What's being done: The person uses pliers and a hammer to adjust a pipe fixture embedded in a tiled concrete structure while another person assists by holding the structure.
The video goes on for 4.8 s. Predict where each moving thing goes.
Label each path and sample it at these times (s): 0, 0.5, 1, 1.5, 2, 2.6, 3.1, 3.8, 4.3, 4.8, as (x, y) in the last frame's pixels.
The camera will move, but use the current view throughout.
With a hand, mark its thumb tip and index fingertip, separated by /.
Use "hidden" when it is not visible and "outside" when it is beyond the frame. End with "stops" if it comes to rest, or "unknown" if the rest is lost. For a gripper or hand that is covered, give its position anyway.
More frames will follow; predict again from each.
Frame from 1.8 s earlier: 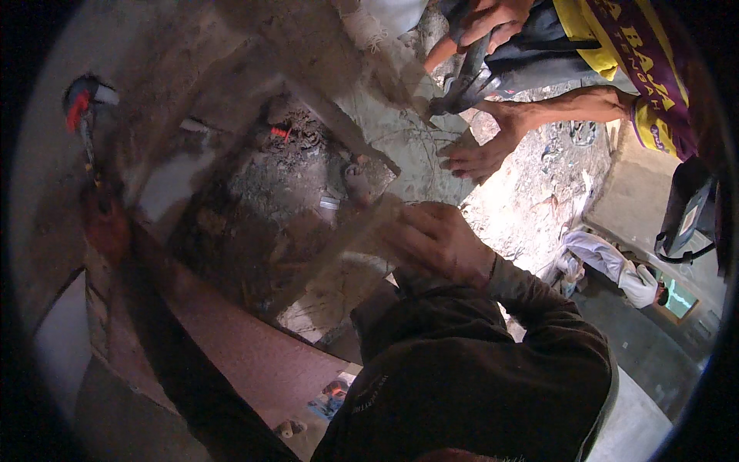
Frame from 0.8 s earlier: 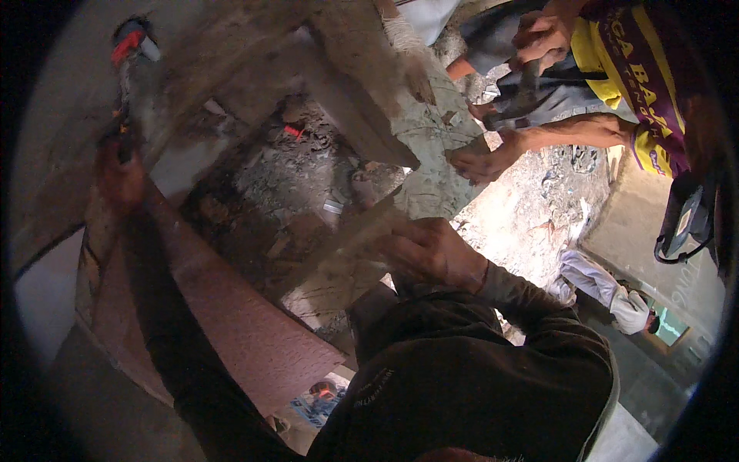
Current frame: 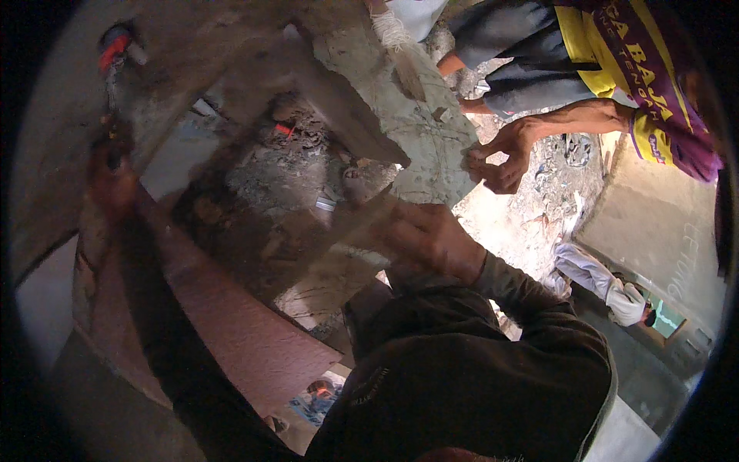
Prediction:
pliers with black and orange handles: (111, 106) (131, 111) (131, 114) (134, 114) (137, 110) (133, 117) stops
left hand: (118, 148)/(107, 143) (138, 157)/(117, 151) (137, 159)/(118, 148) (141, 162)/(122, 152) (143, 161)/(122, 149) (137, 163)/(120, 155) (143, 160)/(123, 151) stops
right hand: (393, 248)/(383, 229) (393, 237)/(384, 222) (440, 175)/(438, 159) (356, 211)/(334, 203) (340, 196)/(331, 188) (186, 169)/(173, 113) (141, 209)/(116, 166) (345, 168)/(333, 153) (354, 179)/(342, 165) (353, 178)/(343, 165)

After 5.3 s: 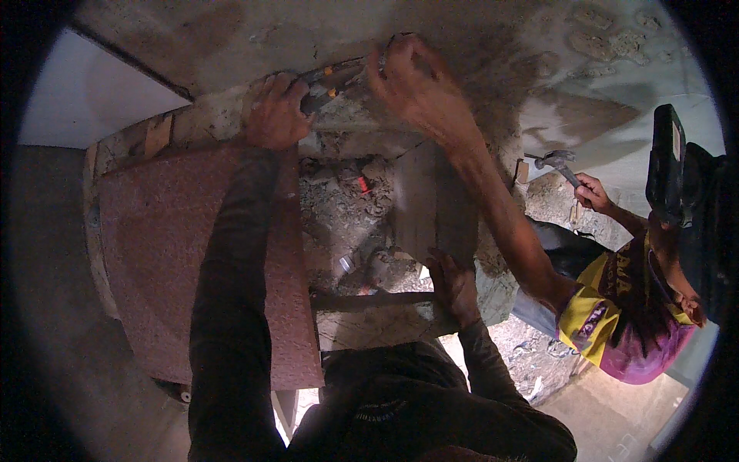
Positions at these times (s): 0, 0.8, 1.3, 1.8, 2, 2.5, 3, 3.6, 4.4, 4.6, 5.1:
pliers with black and orange handles: (335, 80) (338, 78) (318, 83) (334, 85) (332, 88) (336, 86) (336, 86) (339, 89) (353, 64) (356, 57) (308, 45)
left hand: (306, 112)/(303, 87) (307, 107)/(302, 84) (303, 104)/(292, 89) (307, 116)/(301, 93) (308, 114)/(302, 95) (310, 110)/(304, 96) (310, 110)/(304, 95) (314, 113)/(307, 91) (313, 81)/(307, 65) (320, 74)/(318, 62) (292, 64)/(282, 51)
right hand: (432, 264)/(433, 252) (433, 266)/(434, 253) (431, 263)/(432, 248) (427, 265)/(427, 254) (425, 263)/(425, 252) (425, 258)/(426, 250) (426, 257)/(425, 246) (483, 291)/(484, 273) (405, 303)/(405, 294) (422, 308)/(424, 303) (434, 290)/(434, 273)

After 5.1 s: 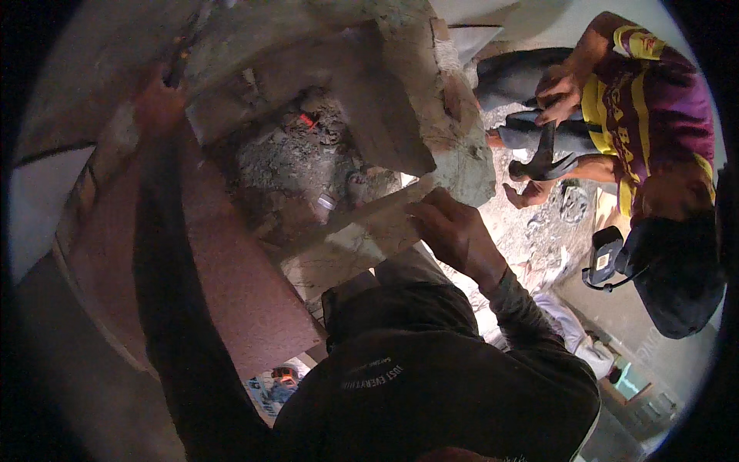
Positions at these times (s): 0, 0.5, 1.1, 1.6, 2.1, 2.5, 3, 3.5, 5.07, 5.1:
pliers with black and orange handles: (185, 49) (173, 39) (177, 60) (172, 84) (180, 84) (180, 72) (184, 57) (184, 56) (180, 63) (181, 63)
left hand: (180, 75)/(164, 71) (170, 72)/(157, 66) (170, 99)/(159, 93) (167, 124)/(154, 116) (173, 126)/(158, 117) (170, 119)/(153, 107) (172, 106)/(153, 91) stops
right hand: (423, 226)/(414, 212) (403, 250)/(394, 234) (403, 223)/(398, 211) (390, 238)/(385, 229) (371, 232)/(366, 223) (378, 227)/(374, 218) (383, 224)/(372, 212) (374, 220)/(369, 212) (361, 228)/(352, 217) (360, 229)/(351, 218)

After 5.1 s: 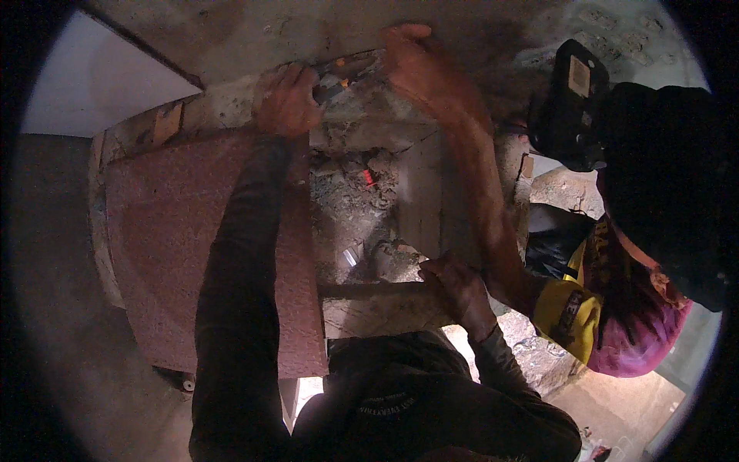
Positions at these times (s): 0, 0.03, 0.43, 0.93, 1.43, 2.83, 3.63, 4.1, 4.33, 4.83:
right hand: (427, 279)/(428, 268) (427, 280)/(427, 268) (423, 279)/(423, 269) (421, 278)/(420, 270) (421, 277)/(423, 267) (416, 277)/(418, 268) (416, 277)/(418, 269) (413, 277)/(415, 269) (412, 276)/(414, 268) (411, 270)/(411, 261)

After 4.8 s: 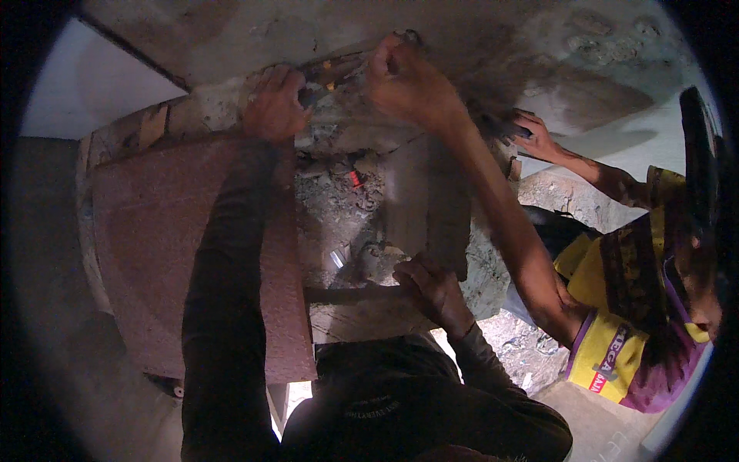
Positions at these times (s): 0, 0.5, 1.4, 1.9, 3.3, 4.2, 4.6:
left hand: (308, 105)/(299, 84) (303, 97)/(297, 77) (295, 101)/(290, 77) (316, 99)/(294, 57) (304, 102)/(305, 58) (303, 104)/(308, 57) (311, 97)/(312, 57)
right hand: (400, 279)/(401, 269) (409, 272)/(408, 264) (407, 265)/(408, 257) (406, 267)/(406, 261) (466, 59)/(471, 56) (441, 61)/(449, 57) (424, 38)/(431, 38)

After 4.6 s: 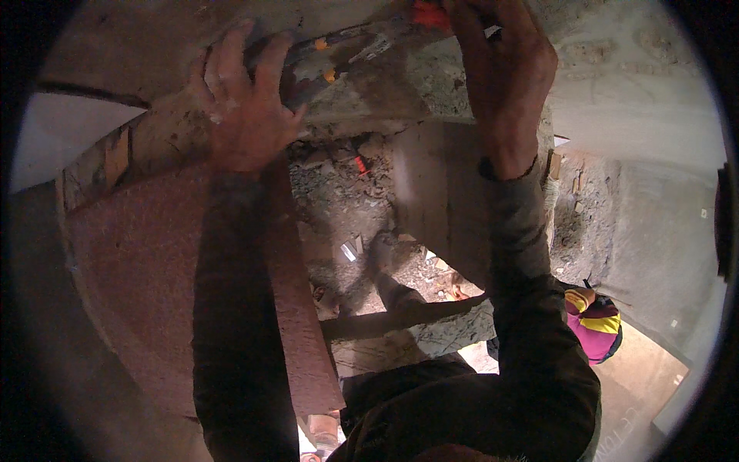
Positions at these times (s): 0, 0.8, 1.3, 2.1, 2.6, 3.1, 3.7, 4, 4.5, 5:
pliers with black and orange handles: (337, 55) (341, 49) (342, 48) (329, 39) (331, 43) (298, 41) (285, 30) (265, 32) (331, 67) (316, 98)
claw hammer: (626, 297) (626, 297) (626, 297) (626, 297) (626, 297) (626, 297) (626, 297) (590, 326) (613, 328) (543, 124)
left hand: (299, 90)/(293, 36) (301, 87)/(296, 35) (303, 90)/(297, 36) (295, 86)/(290, 33) (296, 84)/(288, 33) (291, 68)/(265, 32) (281, 56)/(257, 24) (259, 66)/(233, 33) (294, 103)/(290, 55) (279, 134)/(268, 95)
right hand: (459, 1)/(469, 1) outside (462, 2)/(461, 4) (600, 221)/(601, 218) (558, 254)/(559, 251) (554, 253)/(554, 248) (555, 270)/(557, 262) (551, 295)/(551, 277) (601, 297)/(609, 289) (534, 128)/(540, 116)

